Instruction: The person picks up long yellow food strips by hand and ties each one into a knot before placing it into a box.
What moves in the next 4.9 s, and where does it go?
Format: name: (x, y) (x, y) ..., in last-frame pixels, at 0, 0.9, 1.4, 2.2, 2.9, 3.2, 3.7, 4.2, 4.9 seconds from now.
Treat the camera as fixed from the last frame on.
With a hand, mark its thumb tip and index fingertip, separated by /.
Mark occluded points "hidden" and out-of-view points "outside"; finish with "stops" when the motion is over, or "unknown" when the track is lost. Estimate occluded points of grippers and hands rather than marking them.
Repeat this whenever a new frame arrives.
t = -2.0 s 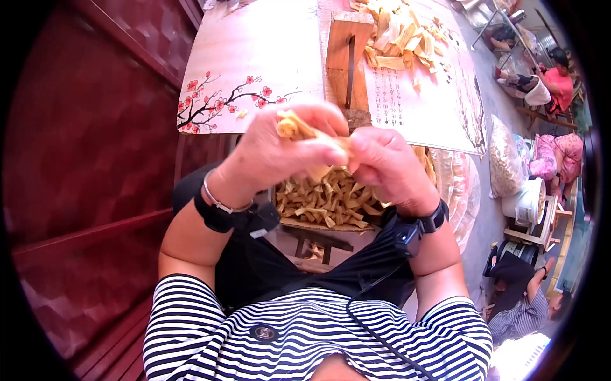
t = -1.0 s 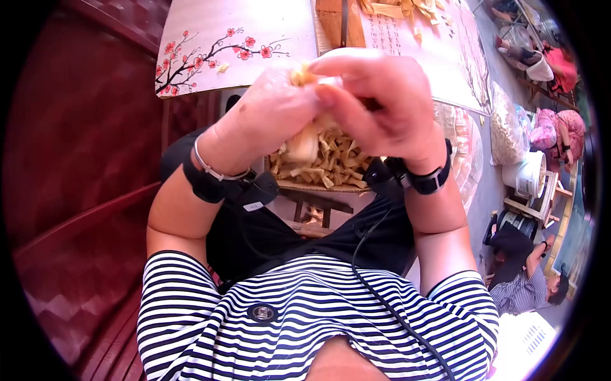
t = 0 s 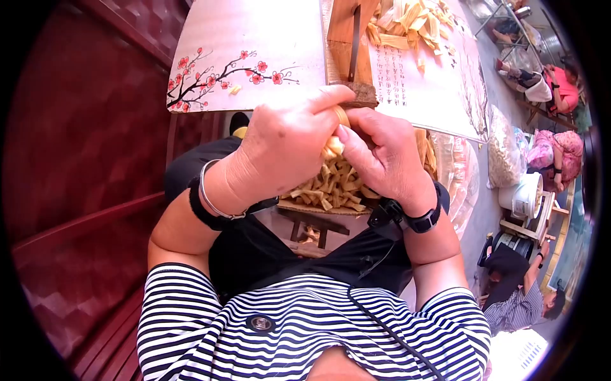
long yellow food strip: (335, 135) (308, 77) (295, 81) (344, 147) (332, 139) (304, 129) (308, 127) (394, 136) (364, 235)
left hand: (327, 126)/(330, 120) (318, 67)/(318, 63) (317, 51)/(317, 68) (352, 149)/(358, 123) (342, 132)/(342, 128) (296, 90)/(303, 96) (332, 117)/(330, 118) (376, 150)/(377, 152) (350, 275)/(344, 261)
right hand: (340, 133)/(341, 122) (385, 86)/(380, 91) (380, 79)/(389, 80) (352, 140)/(344, 150) (356, 124)/(350, 150) (373, 131)/(358, 178) (372, 126)/(368, 160) (476, 75)/(470, 59) (371, 161)/(398, 164)

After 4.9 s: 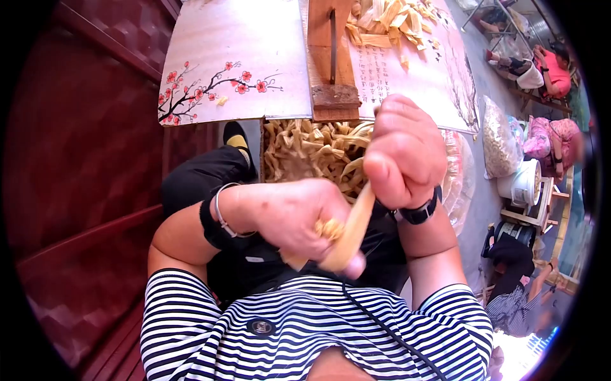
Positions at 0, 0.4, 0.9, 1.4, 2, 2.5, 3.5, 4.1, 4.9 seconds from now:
long yellow food strip: (348, 233) (330, 162) (314, 135) (291, 135) (306, 74) (313, 170) hidden hidden hidden
long yellow food strip: hidden hidden hidden hidden hidden hidden (363, 173) (519, 265) (336, 197)
left hand: (339, 273)/(334, 260) (333, 171)/(355, 146) (315, 140)/(318, 130) (246, 103)/(273, 116) (305, 70)/(310, 67) (314, 193)/(320, 180) (367, 184)/(366, 177) (286, 143)/(288, 132) (284, 162)/(291, 155)
right hand: (349, 161)/(377, 162) (322, 142)/(320, 157) (317, 141)/(323, 130) (367, 112)/(344, 151) (358, 72)/(358, 68) (353, 168)/(347, 162) (378, 190)/(372, 186) unknown

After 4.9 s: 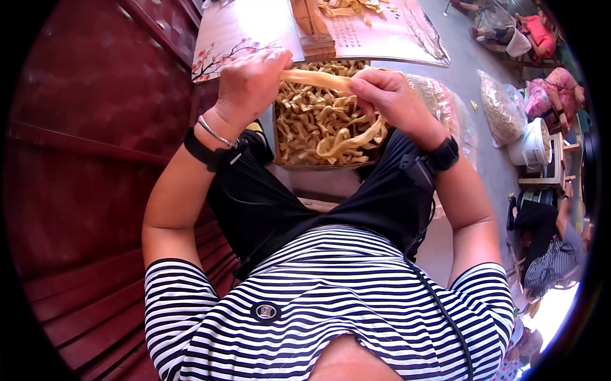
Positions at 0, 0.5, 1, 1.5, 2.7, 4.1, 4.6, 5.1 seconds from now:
long yellow food strip: (320, 81) (348, 82) (312, 54) (316, 53) (298, 42) (293, 45) (263, 41) (303, 59)
left hand: (281, 64)/(285, 58) (307, 25)/(305, 21) (319, 44)/(327, 52) (322, 59)/(318, 39) (296, 36)/(294, 36) (285, 40)/(295, 33) (272, 30)/(280, 21) (327, 61)/(325, 77)
right hand: (354, 84)/(349, 96) (320, 35)/(314, 40) (312, 46)/(320, 41) (300, 48)/(297, 59) (314, 35)/(319, 51) (316, 38)/(321, 41) (326, 24)/(330, 24) (308, 60)/(311, 51)

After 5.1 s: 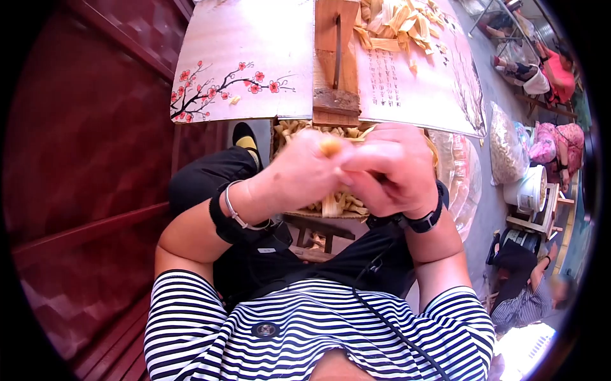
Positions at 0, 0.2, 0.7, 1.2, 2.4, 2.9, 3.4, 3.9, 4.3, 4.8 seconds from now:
long yellow food strip: (330, 152) (348, 211) (325, 128) (309, 143) (305, 133) (331, 156) (326, 149) (290, 119) (299, 69) (297, 108)
left hand: (361, 156)/(353, 173) (357, 267)/(376, 244) (338, 129)/(342, 105) (303, 114)/(304, 115) (341, 129)/(342, 147) (347, 157)/(355, 126) (326, 133)/(330, 125) (317, 131)/(318, 122) (312, 60)/(305, 63) (301, 106)/(313, 99)
right hand: (340, 172)/(349, 165) (369, 133)/(369, 133) (361, 120)/(353, 114) (348, 131)/(349, 173) (334, 169)/(347, 157) (335, 143)/(319, 149) (337, 130)/(341, 137) (342, 125)/(339, 154) (360, 66)/(372, 69) (359, 151)/(366, 146)

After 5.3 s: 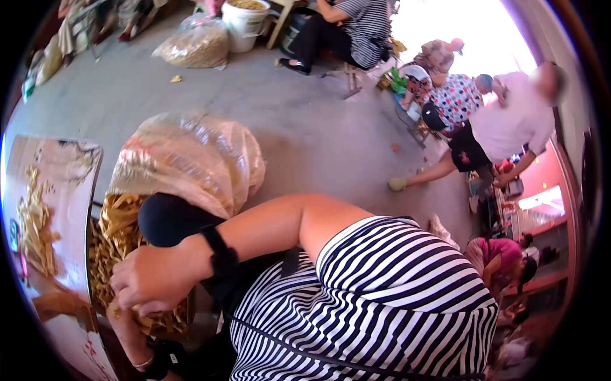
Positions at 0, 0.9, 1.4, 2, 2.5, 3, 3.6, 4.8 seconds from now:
long yellow food strip: (116, 311) hidden hidden hidden hidden hidden hidden (132, 364)
left hand: (128, 299)/(130, 299) (165, 306)/(156, 306) (166, 308)/(158, 302) (167, 301)/(158, 303) (161, 304)/(162, 297) (159, 300)/(155, 298) (155, 307)/(158, 307) unknown
right hand: (149, 317)/(136, 305) (441, 150)/(435, 157) (460, 147)/(458, 151) (372, 147)/(364, 123) (369, 216)/(376, 202) (489, 205)/(498, 209) (487, 193)/(490, 196) (185, 322)/(171, 317)

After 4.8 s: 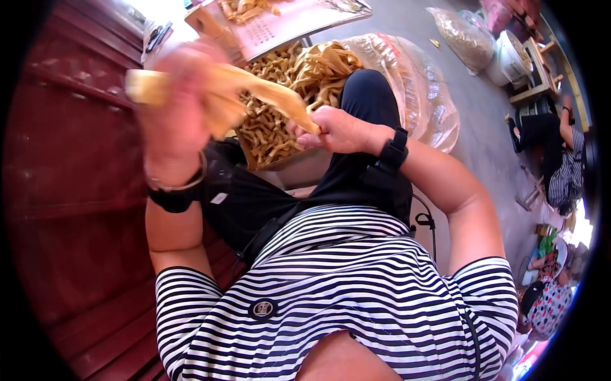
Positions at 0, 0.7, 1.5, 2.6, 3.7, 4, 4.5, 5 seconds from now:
long yellow food strip: (243, 90) (150, 82) (202, 103) (222, 54) (209, 66) (208, 70) (191, 66) (205, 55)
left hand: (188, 59)/(206, 80) (59, 124)/(75, 111) (186, 91)/(186, 89) (233, 54)/(237, 63) (210, 68)/(208, 63) (206, 64)/(205, 63) (189, 58)/(197, 57) (204, 48)/(205, 53)
right hand: (303, 144)/(298, 131) outside (266, 80)/(248, 65) (210, 35)/(222, 31) (212, 56)/(215, 58) (214, 62)/(224, 69) (211, 55)/(219, 70) (233, 31)/(241, 29)

